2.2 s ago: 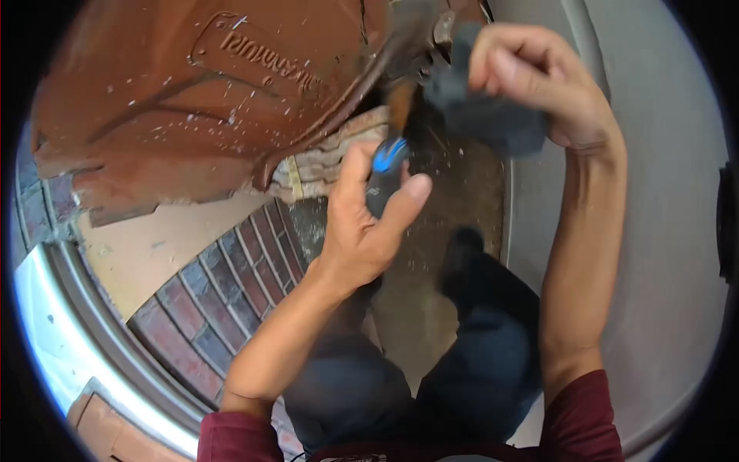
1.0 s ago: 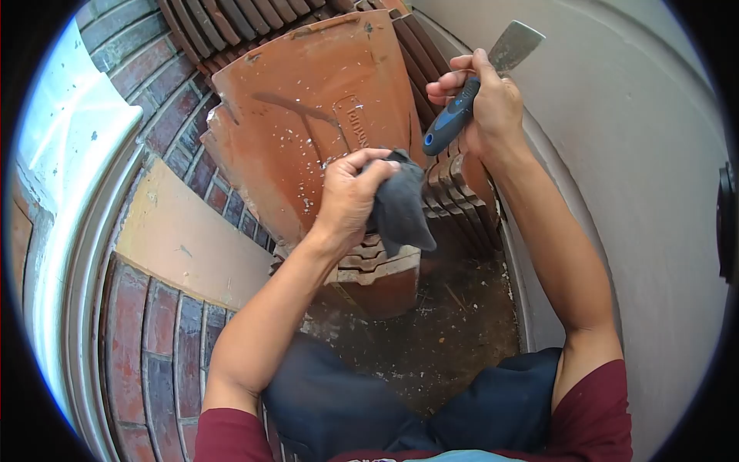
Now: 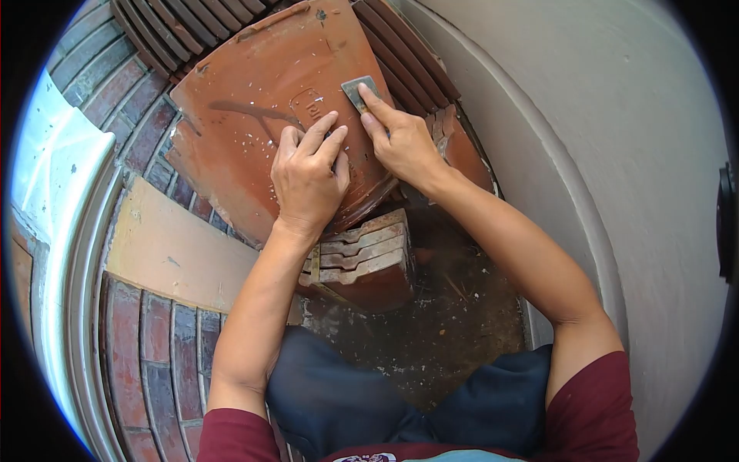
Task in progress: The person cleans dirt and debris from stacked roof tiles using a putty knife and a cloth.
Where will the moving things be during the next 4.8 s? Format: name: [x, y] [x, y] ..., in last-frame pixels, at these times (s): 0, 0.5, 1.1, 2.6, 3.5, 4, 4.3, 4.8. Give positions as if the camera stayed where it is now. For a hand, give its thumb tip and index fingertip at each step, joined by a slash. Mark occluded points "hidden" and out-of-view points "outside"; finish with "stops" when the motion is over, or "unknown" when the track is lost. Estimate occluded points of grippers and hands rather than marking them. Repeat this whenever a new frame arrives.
putty knife with blue and black handle: [379, 120] [377, 132] [373, 144] [365, 148] [383, 165] [374, 160] [362, 153] [365, 156]
dark grey cloth: [331, 170] hidden hidden [319, 190] [298, 198] [298, 168] [301, 163] [302, 162]
left hand: [336, 152]/[343, 128] [343, 154]/[350, 132] [324, 141]/[332, 121] [332, 146]/[334, 137] [303, 151]/[300, 139] [316, 151]/[316, 142] [316, 154]/[320, 140] [317, 154]/[322, 144]
right hand: [366, 116]/[361, 89] [366, 128]/[361, 100] [359, 141]/[354, 108] [349, 142]/[342, 111] [369, 165]/[359, 132] [348, 149]/[344, 118] [336, 132]/[335, 100] [336, 135]/[337, 104]

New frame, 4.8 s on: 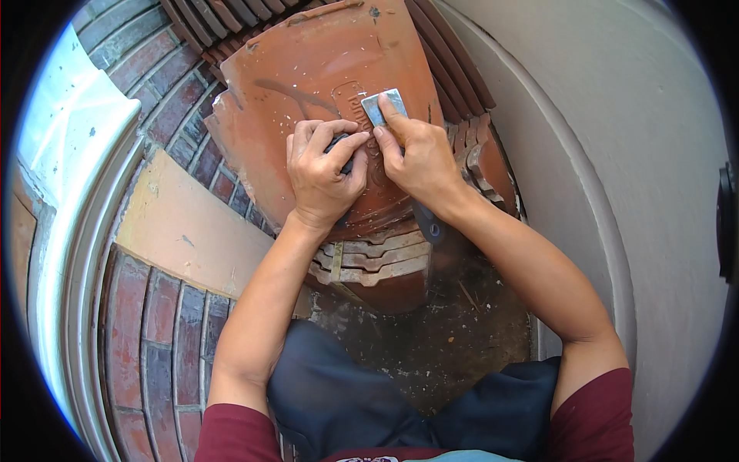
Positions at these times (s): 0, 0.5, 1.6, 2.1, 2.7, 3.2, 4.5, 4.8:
putty knife with blue and black handle: [405, 154] [445, 132] [469, 188] [467, 190] stops
dark grey cloth: [341, 152] [344, 180] hidden [370, 254] stops
left hand: [356, 146]/[364, 136] [359, 151]/[366, 139] [431, 233]/[439, 210] [437, 246]/[450, 217] [436, 248]/[453, 217] [440, 254]/[445, 232] [438, 257]/[439, 241] [441, 257]/[442, 239]
right hand: [378, 129]/[381, 98] [429, 129]/[431, 95] [458, 190]/[475, 189] [450, 189]/[473, 189] [449, 194]/[471, 193] [448, 194]/[469, 199] [448, 198]/[461, 169] [449, 196]/[462, 167]

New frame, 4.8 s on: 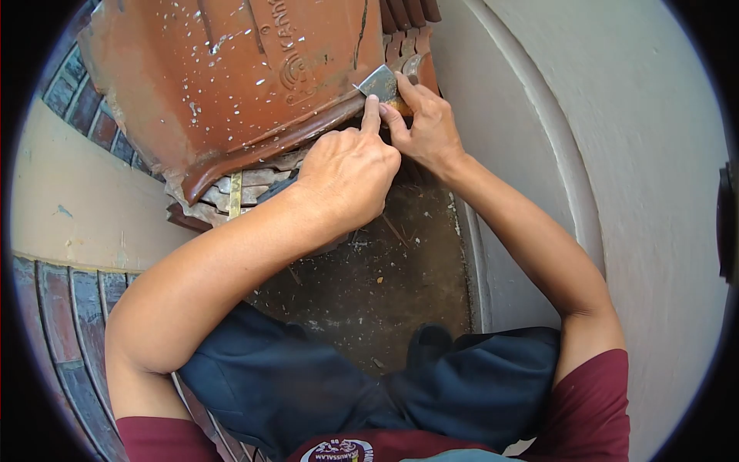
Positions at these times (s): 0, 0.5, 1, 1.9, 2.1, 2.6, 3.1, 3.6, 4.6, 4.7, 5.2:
putty knife with blue and black handle: [401, 106] [395, 97] [400, 102] [424, 55] [423, 48] [426, 44] [434, 51] [422, 51] [349, 81] [347, 73] [348, 92]
dark grey cloth: [281, 188] [279, 189] [288, 166] [313, 106] [324, 92] [303, 109] [328, 114] [293, 136] [269, 141] stops
left hand: [371, 184]/[371, 162] [372, 182]/[370, 158] [367, 184]/[370, 156] [330, 45]/[311, 38] [382, 78]/[382, 69] [348, 107]/[361, 100] [334, 112]/[357, 99] [300, 100]/[319, 90] [294, 75]/[310, 55] [291, 76]/[314, 56] [299, 74]/[319, 53]
right hand: [381, 108]/[398, 76] [378, 99]/[391, 61] [379, 104]/[392, 65] [402, 50]/[423, 26] [400, 40]/[422, 16] [411, 33]/[422, 36] [417, 39]/[428, 40] [403, 43]/[426, 10] [323, 74]/[335, 27] [319, 64]/[334, 14] [321, 74]/[335, 27]

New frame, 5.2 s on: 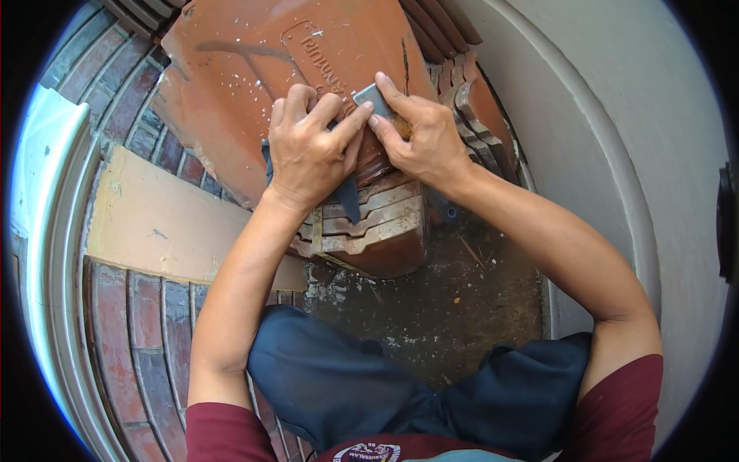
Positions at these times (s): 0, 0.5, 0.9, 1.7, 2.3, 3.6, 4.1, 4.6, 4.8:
putty knife with blue and black handle: [402, 134] [404, 136] [403, 131] [384, 54] [394, 69] [358, 5] [358, 6] [360, 3] outside
dark grey cloth: [335, 185] [337, 186] [339, 185] [345, 165] [346, 171] [324, 170] stops
left hand: [356, 123]/[369, 104] [359, 126]/[370, 105] [360, 122]/[370, 103] [342, 109]/[350, 91] [346, 111]/[351, 95] [346, 109]/[352, 99] unknown
right hand: [375, 121]/[379, 76] [376, 119]/[380, 74] [374, 115]/[378, 71] [364, 47]/[370, 13] [366, 66]/[372, 39] outside outside outside outside

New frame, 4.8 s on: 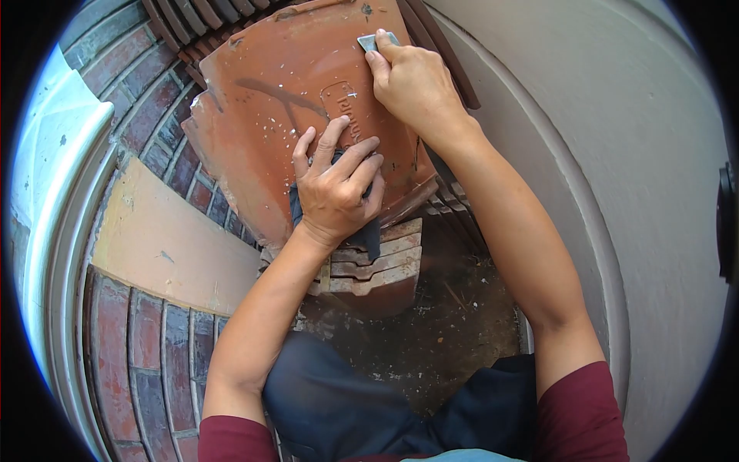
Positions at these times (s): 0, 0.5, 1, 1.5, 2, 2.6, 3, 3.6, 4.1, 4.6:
putty knife with blue and black handle: [393, 68] [397, 62] [395, 64] [391, 66] [394, 67] [376, 80] [343, 116] [351, 121] [354, 133] [366, 136]
dark grey cloth: [349, 221] [348, 221] [343, 222] [344, 222] [343, 223] [341, 225] [331, 208] [336, 222] [341, 226] [345, 226]
right hand: [373, 56]/[381, 40] [378, 52]/[387, 34] [371, 53]/[380, 32] [356, 27]/[367, 16] [359, 17]/[373, 2] [360, 75]/[363, 48] [296, 89]/[301, 54] [304, 88]/[310, 59] [312, 103]/[315, 70] [330, 114]/[328, 72]

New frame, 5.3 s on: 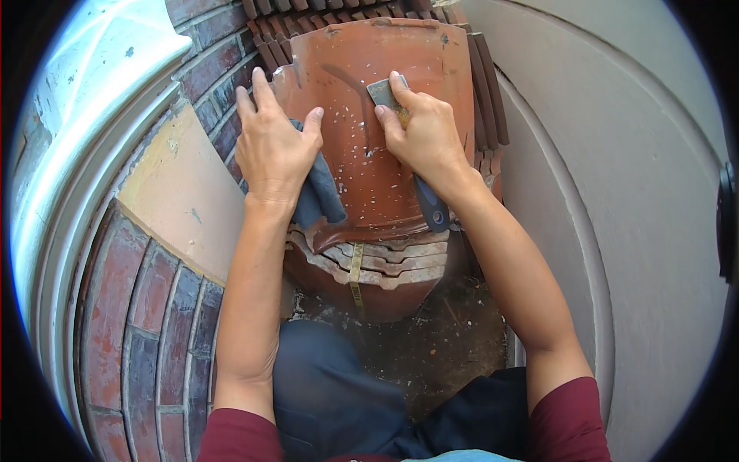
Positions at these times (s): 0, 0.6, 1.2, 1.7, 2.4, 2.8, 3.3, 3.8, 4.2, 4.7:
putty knife with blue and black handle: [410, 150] [408, 145] [408, 143] [425, 148] [397, 155] [392, 161] [400, 192] [401, 204] [430, 227] [426, 230]
dark grey cloth: [314, 191] [291, 201] [292, 203] [292, 203] [292, 203] [293, 202] [292, 200] [290, 201] stops
left hand: [313, 109]/[256, 70] [297, 129]/[275, 134] [296, 129]/[276, 133] [297, 129]/[275, 132] [296, 130]/[274, 133] [297, 129]/[276, 131] [296, 129]/[275, 130] [297, 128]/[275, 128] [298, 133]/[279, 128] [299, 134]/[278, 123]
right hand: [382, 111]/[394, 77] [380, 105]/[389, 75] [379, 103]/[387, 72] [394, 113]/[400, 83] [370, 134]/[370, 97] [357, 126]/[357, 90] [375, 166]/[368, 128] [382, 201]/[375, 167] [415, 224]/[412, 171] [411, 200]/[426, 167]

